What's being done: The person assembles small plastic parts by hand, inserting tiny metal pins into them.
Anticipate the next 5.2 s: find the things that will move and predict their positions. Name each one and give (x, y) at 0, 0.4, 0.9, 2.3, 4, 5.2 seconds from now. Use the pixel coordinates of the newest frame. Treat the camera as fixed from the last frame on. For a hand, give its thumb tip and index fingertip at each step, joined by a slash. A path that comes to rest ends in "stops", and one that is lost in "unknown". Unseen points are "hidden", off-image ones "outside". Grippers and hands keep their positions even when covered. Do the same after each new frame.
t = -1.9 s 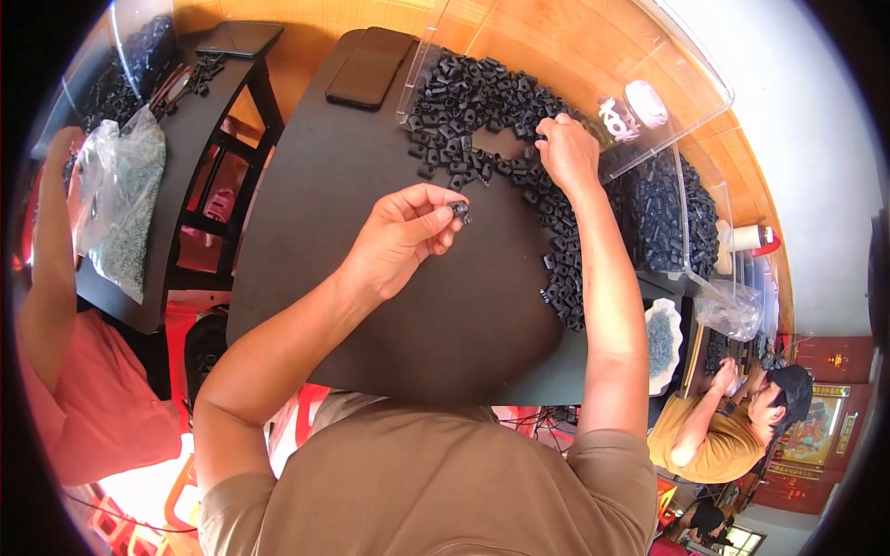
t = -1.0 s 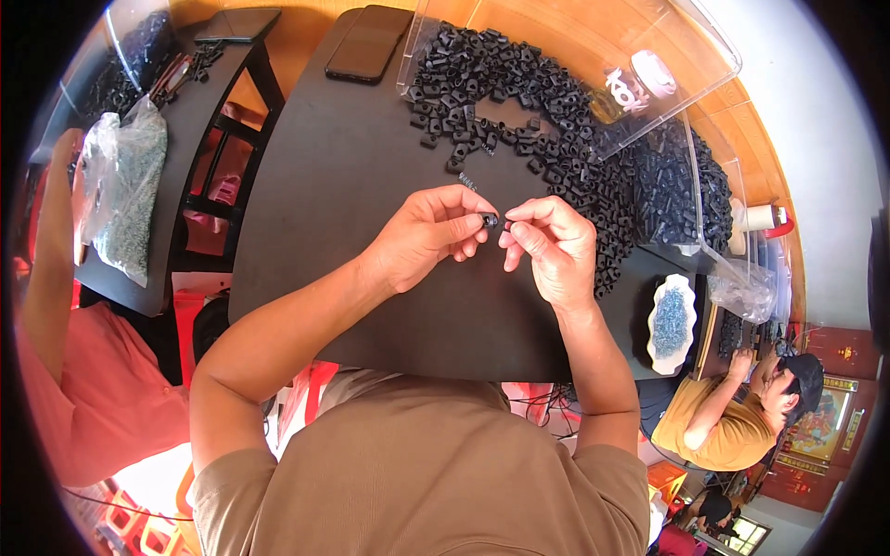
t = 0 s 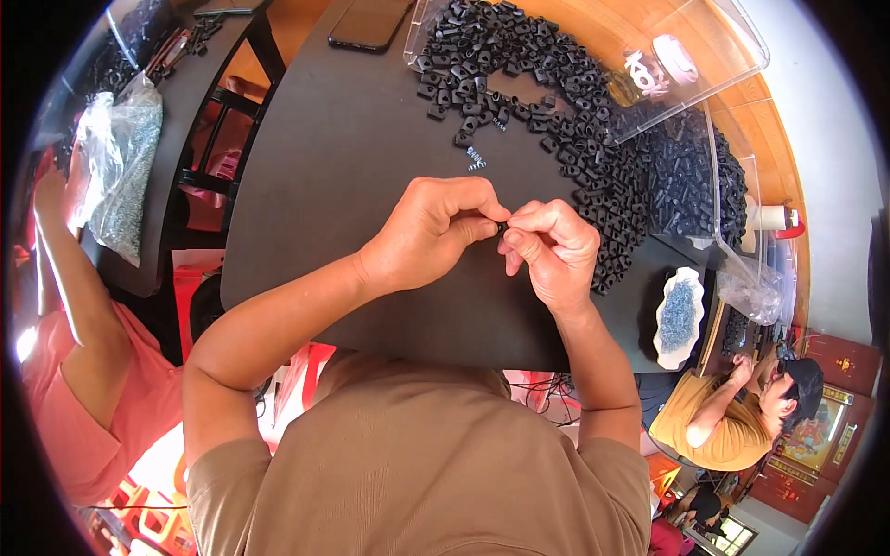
small black plastic housing: (502, 228) (523, 219) hidden hidden hidden hidden
small black plastic insert: hidden hidden hidden hidden (542, 76) (504, 178)
left hand: (485, 224)/(502, 219) (500, 229)/(513, 218) (502, 247)/(501, 244) (474, 175)/(482, 165) unknown
right hand: (507, 231)/(515, 228) (547, 222)/(548, 207) (741, 198)/(749, 190) (522, 165)/(528, 171) (543, 82)/(545, 77) (517, 167)/(508, 172)

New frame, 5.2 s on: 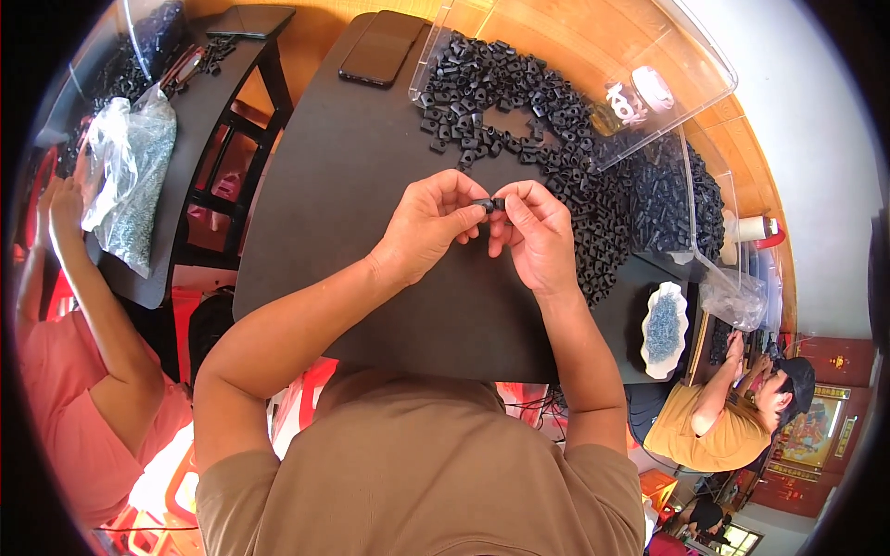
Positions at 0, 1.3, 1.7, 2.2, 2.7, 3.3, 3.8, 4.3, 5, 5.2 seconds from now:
small black plastic housing: (484, 206) (487, 209) (489, 211) (488, 214) (488, 225) hidden hidden (474, 253) hidden hidden
small black plastic insert: (499, 204) (520, 203) (507, 210) (500, 216) hidden hidden hidden hidden hidden hidden
left hand: (484, 210)/(484, 203) (484, 214)/(488, 208) (485, 218)/(488, 211) (483, 217)/(486, 213) (475, 227)/(481, 224) (450, 196)/(453, 184) (451, 210)/(457, 211) (468, 233)/(466, 237) (489, 271)/(486, 267) (482, 303)/(478, 291)
right hand: (510, 195)/(502, 199) (532, 195)/(518, 201) (522, 202)/(508, 203) (512, 209)/(505, 215) (503, 220)/(511, 236) (476, 208)/(474, 210) (467, 218)/(472, 223) (466, 267)/(487, 240) (732, 207)/(747, 202) (613, 194)/(618, 194)

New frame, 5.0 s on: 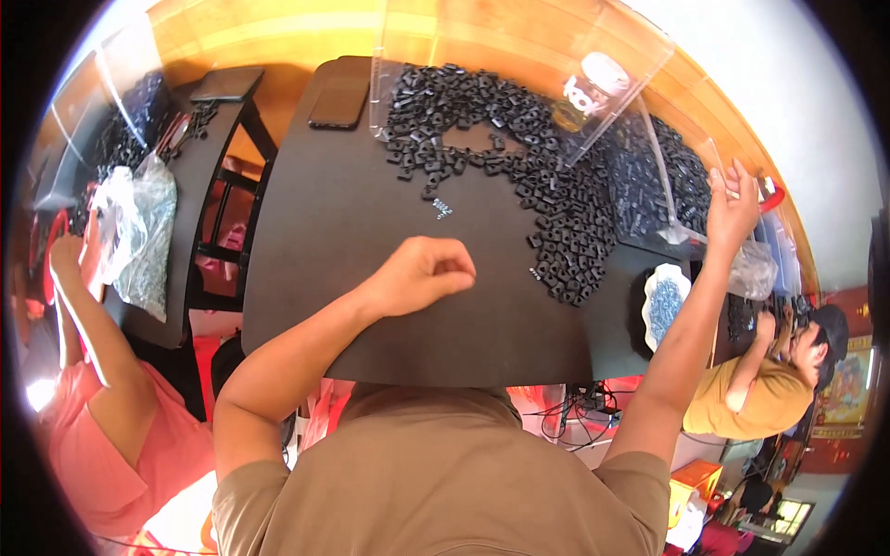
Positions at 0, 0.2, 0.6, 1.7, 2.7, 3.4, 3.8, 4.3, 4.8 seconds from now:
small black plastic housing: hidden hidden hidden hidden (440, 221) (464, 243) (451, 219) stops
tiny metal spring pin: hidden hidden hidden (473, 209) (452, 223) hidden hidden hidden hidden
left hand: (469, 282)/(466, 278) (468, 313)/(463, 302) (466, 296)/(463, 285) (430, 196)/(430, 189) (432, 216)/(436, 211) (457, 243)/(456, 235) (443, 221)/(450, 215) stops
right hand: (713, 173)/(728, 164) (575, 186)/(581, 185) (459, 223)/(463, 215) (482, 215)/(482, 209) (463, 230)/(460, 226) (468, 245)/(467, 233) (495, 147)/(496, 141) (494, 124)/(495, 117) (497, 179)/(485, 183)

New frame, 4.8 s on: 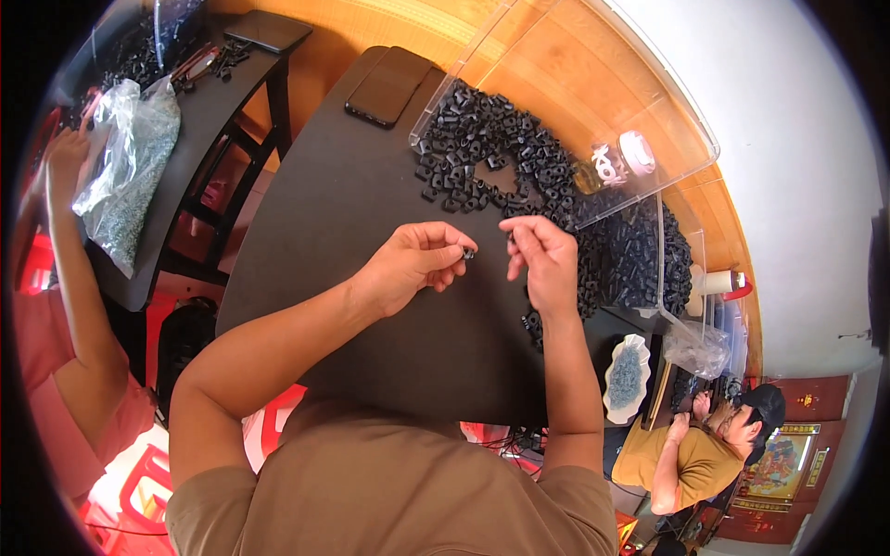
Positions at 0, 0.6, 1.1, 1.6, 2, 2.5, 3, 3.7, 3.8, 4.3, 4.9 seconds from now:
small black plastic housing: (467, 253) (477, 280) (476, 284) (478, 288) (480, 298) (482, 295) (483, 293) (483, 290) (484, 291) (483, 287) (479, 294)
small black plastic insert: (510, 236) (489, 282) (485, 288) (483, 290) hidden hidden hidden hidden hidden hidden hidden
left hand: (460, 250)/(471, 251) (471, 272)/(475, 271) (472, 276)/(474, 276) (473, 281)/(471, 283) (474, 289)/(474, 292) (475, 286)/(477, 288) (478, 281)/(482, 284) (476, 279)/(477, 282) (476, 279)/(477, 283) (475, 279)/(477, 282) (474, 288)/(471, 293)
right hand: (518, 227)/(505, 226) (498, 276)/(498, 274) (492, 282)/(494, 283) (488, 290)/(493, 287) (493, 301)/(496, 297) (492, 302)/(499, 298) (489, 308)/(498, 296) (484, 305)/(495, 298) (486, 305)/(496, 298) (486, 304)/(497, 300) (478, 306)/(493, 304)

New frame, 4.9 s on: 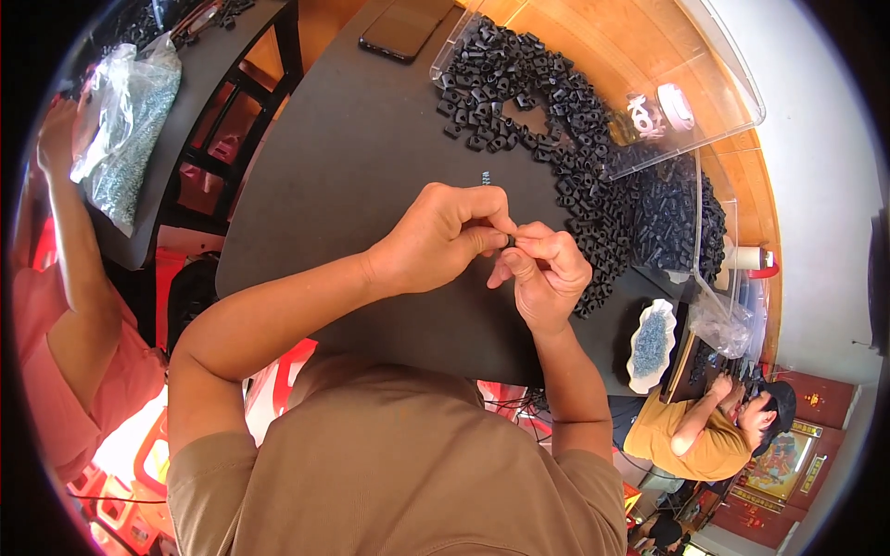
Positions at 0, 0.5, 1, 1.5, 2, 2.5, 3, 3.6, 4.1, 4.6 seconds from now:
small black plastic housing: hidden hidden hidden hidden hidden (464, 153) (474, 174) (484, 185) stops
tiny metal spring pin: hidden hidden hidden hidden hidden (487, 181) (505, 179) (492, 186) hidden hidden
left hand: (504, 232)/(501, 238) (502, 229)/(507, 232) (488, 235)/(495, 229) (489, 250)/(493, 243) (483, 208)/(485, 195) (468, 164)/(473, 155) (469, 181)/(476, 170) (473, 188)/(480, 178) (476, 196)/(481, 187) (480, 195)/(483, 189)
right hand: (508, 254)/(525, 253) (509, 238)/(523, 230) (730, 259)/(740, 248) (534, 180)/(540, 170) (514, 159)/(522, 160) (495, 190)/(501, 169) (508, 192)/(513, 182) (497, 191)/(489, 188) (524, 159)/(523, 160) (526, 93)/(530, 90)

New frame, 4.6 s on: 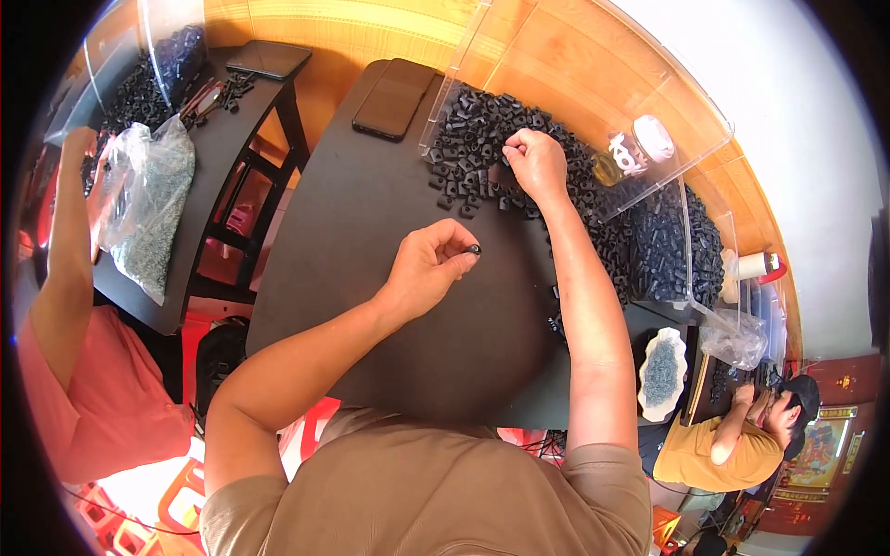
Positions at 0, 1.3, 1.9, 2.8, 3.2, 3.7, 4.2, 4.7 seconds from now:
small black plastic housing: (474, 249) (497, 284) (496, 297) hidden hidden hidden hidden hidden
small black plastic housing: hidden hidden hidden hidden hidden (512, 207) (482, 250) (475, 240)
left hand: (472, 259)/(474, 253) (493, 276)/(498, 280) (492, 291)/(497, 294) (494, 293)/(495, 284) (493, 302)/(491, 302) (487, 293)/(487, 291) (483, 255)/(485, 251) (473, 244)/(484, 239)
right hand: (508, 152)/(511, 148) (513, 285)/(521, 286) (500, 303)/(512, 304) (659, 282)/(665, 265) (696, 252)/(707, 242) (511, 217)/(516, 202) (486, 264)/(492, 240) (505, 164)/(504, 154)

